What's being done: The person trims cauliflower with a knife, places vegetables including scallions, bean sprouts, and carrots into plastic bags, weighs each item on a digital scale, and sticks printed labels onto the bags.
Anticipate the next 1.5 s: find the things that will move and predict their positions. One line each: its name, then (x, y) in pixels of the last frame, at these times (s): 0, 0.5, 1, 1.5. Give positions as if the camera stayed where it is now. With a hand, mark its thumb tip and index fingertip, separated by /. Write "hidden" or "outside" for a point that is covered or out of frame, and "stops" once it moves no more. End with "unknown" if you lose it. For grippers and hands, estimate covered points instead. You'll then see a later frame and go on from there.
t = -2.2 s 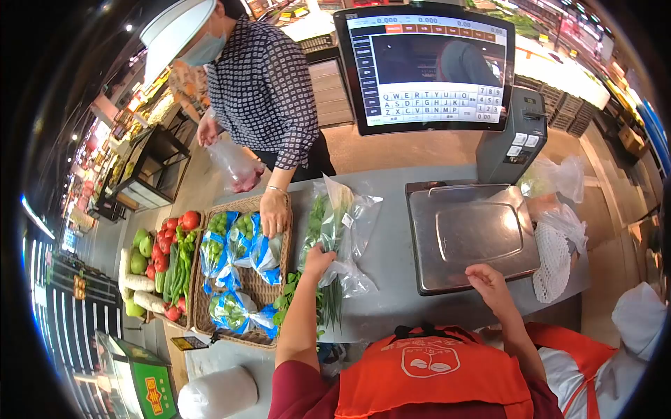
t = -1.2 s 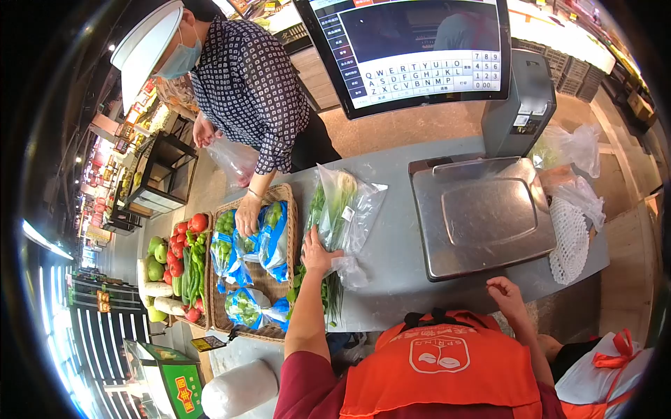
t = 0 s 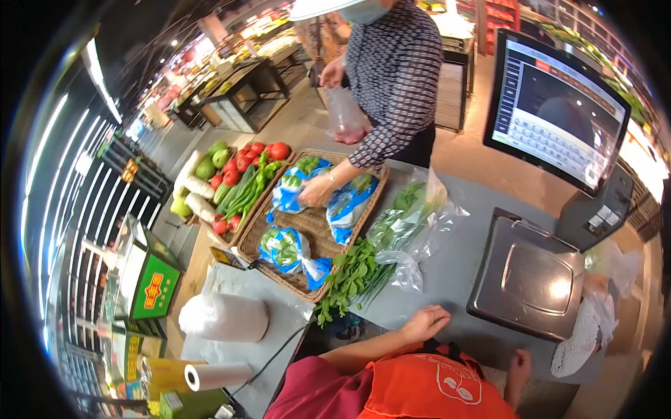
left hand: (446, 321)/(448, 317) (403, 309)/(403, 306) (404, 305)/(405, 301) (404, 304)/(404, 302)
right hand: (517, 356)/(518, 352) (506, 349)/(516, 338) (512, 339)/(525, 338) (510, 330)/(519, 329)

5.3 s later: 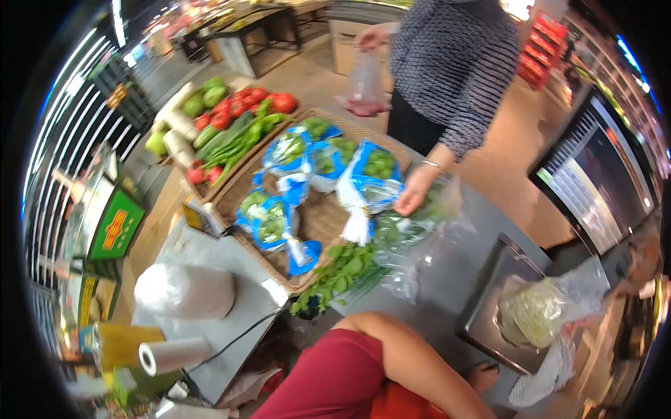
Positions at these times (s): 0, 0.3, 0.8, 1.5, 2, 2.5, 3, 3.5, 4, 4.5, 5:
clear plastic bag of bean sprouts: (545, 306) (545, 306) (545, 306) (513, 312) (521, 307) (521, 307) (521, 307) (521, 307) (521, 307) (521, 307) (524, 313)
left hand: outside outside (522, 391)/(514, 393) (487, 327)/(484, 333) (450, 320)/(452, 323) (446, 327)/(450, 326) (447, 320)/(449, 323) (496, 298)/(489, 290) (470, 311)/(467, 313) (491, 299)/(489, 298) (557, 260)/(551, 246)
right hand: (483, 362)/(492, 362) (487, 364)/(498, 366) (544, 351)/(555, 352) (530, 311)/(532, 304) (590, 224)/(597, 197) (592, 177)/(605, 141) (599, 191)/(610, 159) (603, 212)/(614, 180) (593, 186)/(604, 148) (604, 266)/(604, 262) (611, 291)/(606, 291)

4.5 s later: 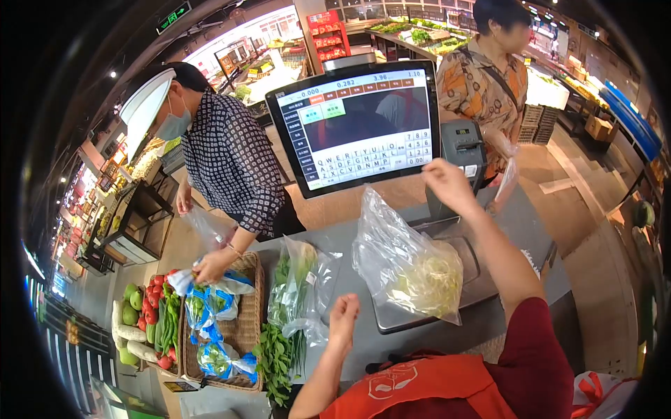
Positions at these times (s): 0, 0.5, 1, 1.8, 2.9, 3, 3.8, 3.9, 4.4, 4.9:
white printed price label: hidden hidden (462, 152) (431, 268) (433, 262) (433, 262) (443, 264) stops
left hand: (355, 299)/(356, 299) (376, 224)/(368, 219) (354, 269)/(352, 275) (370, 254)/(371, 261) (414, 274)/(405, 269) (416, 269)/(410, 269) (440, 278)/(435, 270) stops
right hand: (426, 175)/(426, 171) (477, 170)/(474, 174) (465, 148)/(466, 156) (433, 272)/(442, 272) (434, 255)/(435, 258) (435, 255)/(436, 258) (452, 261)/(456, 257) (454, 272)/(458, 268) (450, 278)/(452, 277) (449, 275)/(451, 275)

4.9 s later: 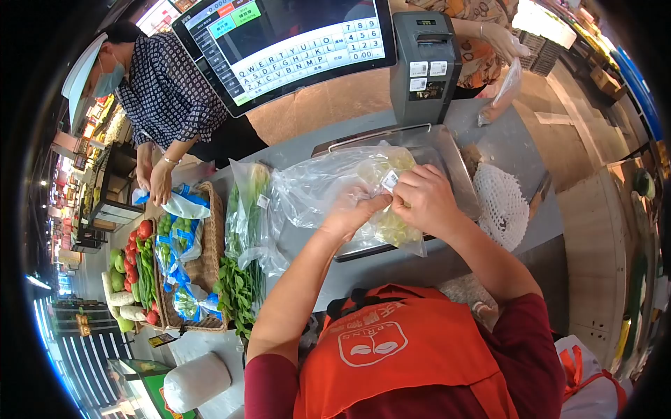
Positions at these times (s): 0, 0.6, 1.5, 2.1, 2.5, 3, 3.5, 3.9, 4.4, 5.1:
right hand: (402, 196)/(405, 196) (400, 201)/(404, 199) (404, 196)/(406, 194) (412, 196)/(414, 195) (415, 192)/(416, 190) (415, 185)/(416, 183) (410, 179)/(411, 184) (412, 178)/(412, 182) (412, 175)/(411, 179) (412, 196)/(413, 195)

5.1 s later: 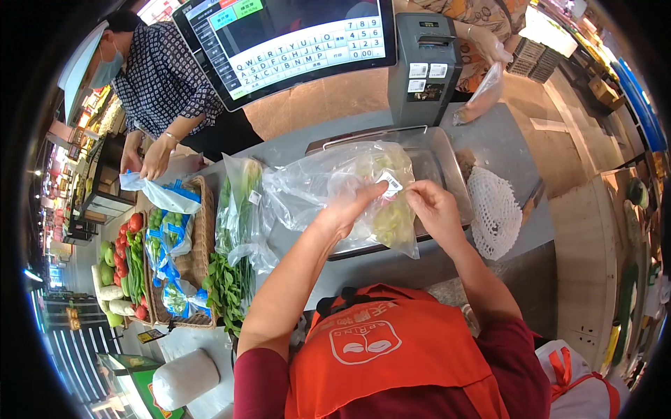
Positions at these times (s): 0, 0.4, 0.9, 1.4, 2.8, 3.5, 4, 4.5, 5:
clear plastic bag of bean sprouts: (367, 193) (365, 193) (353, 201) (356, 199) (354, 198) (355, 196) (357, 197) (360, 193) (362, 190)
white printed price label: (389, 185) (385, 186) (373, 200) (373, 200) (373, 200) hidden hidden hidden hidden
white printed price label: hidden hidden hidden hidden hidden (429, 49) (387, 182) (398, 182) (377, 198)
left hand: (387, 185)/(391, 186) (385, 195)/(382, 189) (301, 220)/(303, 214) (265, 289)/(269, 292) (247, 245)/(247, 228) (293, 229)/(290, 202) (349, 210)/(348, 203) (373, 188)/(370, 186) (363, 183)/(371, 192)
right hand: (407, 198)/(407, 196) (399, 187)/(400, 190) (379, 94)/(377, 75) (249, 55)/(230, 21) (438, 41)/(438, 55) (438, 47)/(441, 54) (404, 182)/(398, 183) (410, 192)/(405, 190) (388, 213)/(381, 213)

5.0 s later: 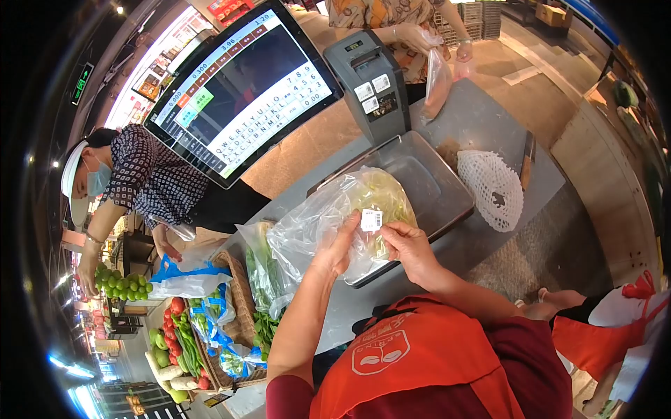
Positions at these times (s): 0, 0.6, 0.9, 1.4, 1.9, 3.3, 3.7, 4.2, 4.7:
clear plastic bag of bean sprouts: (356, 218) (357, 218) (359, 217) (361, 216) (358, 212) (529, 91) (490, 97) (485, 81) (490, 89)
clear plastic bag with carrot: (437, 89) (437, 89) (437, 89) (437, 89) (437, 89) (437, 89) (412, 152) (371, 183) (365, 207)
white printed price label: (371, 220) (371, 219) (374, 220) (375, 223) (374, 224) hidden (494, 111) hidden hidden
left hand: (354, 212)/(366, 216) (356, 213)/(368, 218) (368, 216)/(369, 214) (378, 227)/(377, 218) (383, 232)/(376, 215) (390, 161)/(371, 138) (417, 112)/(403, 106) (343, 150)/(348, 154) (351, 219)/(345, 221)
right hand: (384, 229)/(379, 232) (383, 229)/(378, 233) (384, 230)/(379, 231) (388, 234)/(392, 232) (379, 222)/(389, 230) (519, 27)/(514, 29) (493, 93)/(492, 86) (488, 115)/(490, 96) (374, 195)/(363, 173)

